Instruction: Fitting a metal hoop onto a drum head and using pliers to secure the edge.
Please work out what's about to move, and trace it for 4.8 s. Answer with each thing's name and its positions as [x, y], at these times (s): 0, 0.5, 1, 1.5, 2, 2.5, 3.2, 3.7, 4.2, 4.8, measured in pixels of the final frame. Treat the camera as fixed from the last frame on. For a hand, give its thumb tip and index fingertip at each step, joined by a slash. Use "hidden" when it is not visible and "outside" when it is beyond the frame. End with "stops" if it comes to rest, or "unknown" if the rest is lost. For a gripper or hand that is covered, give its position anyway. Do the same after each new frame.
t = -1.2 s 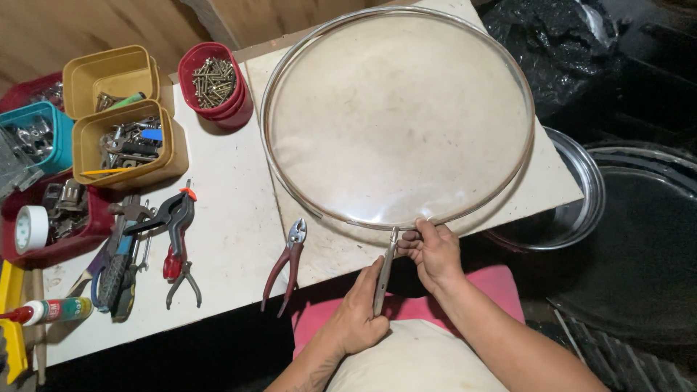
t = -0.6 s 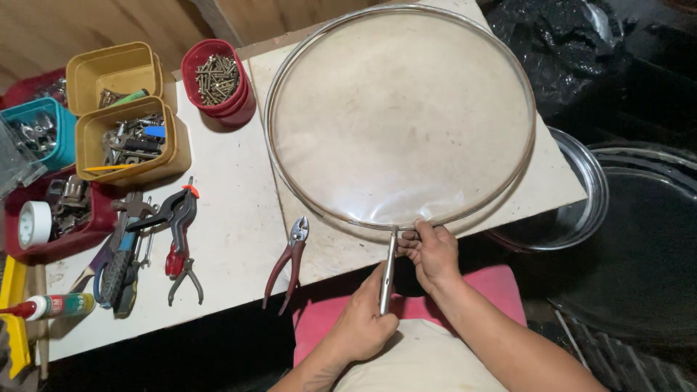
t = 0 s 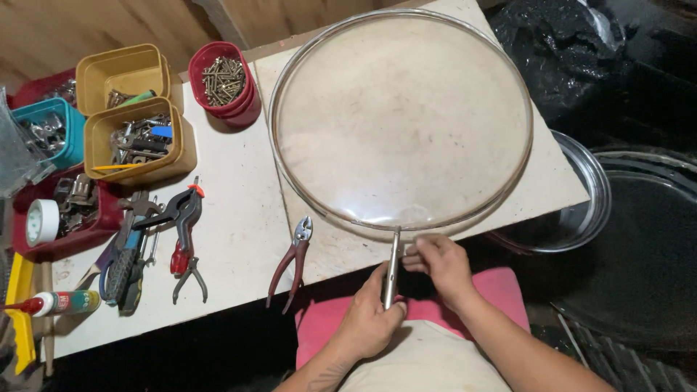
silver locking pliers: [392, 269] [394, 265] [397, 261] [400, 266] [400, 268] [402, 270] [402, 269] [410, 276] stops
red-handled pliers: [295, 258] [295, 258] [295, 258] [297, 257] [340, 263] [348, 265] [351, 261] [355, 260] stops
left hand: [400, 305]/[397, 263] [396, 286]/[390, 266] [396, 268]/[390, 272] [308, 273]/[284, 258] [351, 281]/[345, 288] [348, 298]/[358, 283] [351, 295]/[359, 275] [354, 284]/[366, 267] [352, 282]/[362, 273] [353, 285]/[370, 264]
right hand: [419, 242]/[414, 242] [393, 319]/[384, 304] [387, 312]/[372, 318] [391, 327]/[388, 326] [390, 329]/[386, 332] [391, 337]/[390, 335] [389, 332]/[387, 332] [401, 344]/[401, 352] [392, 327]/[401, 353] [388, 327]/[397, 352]

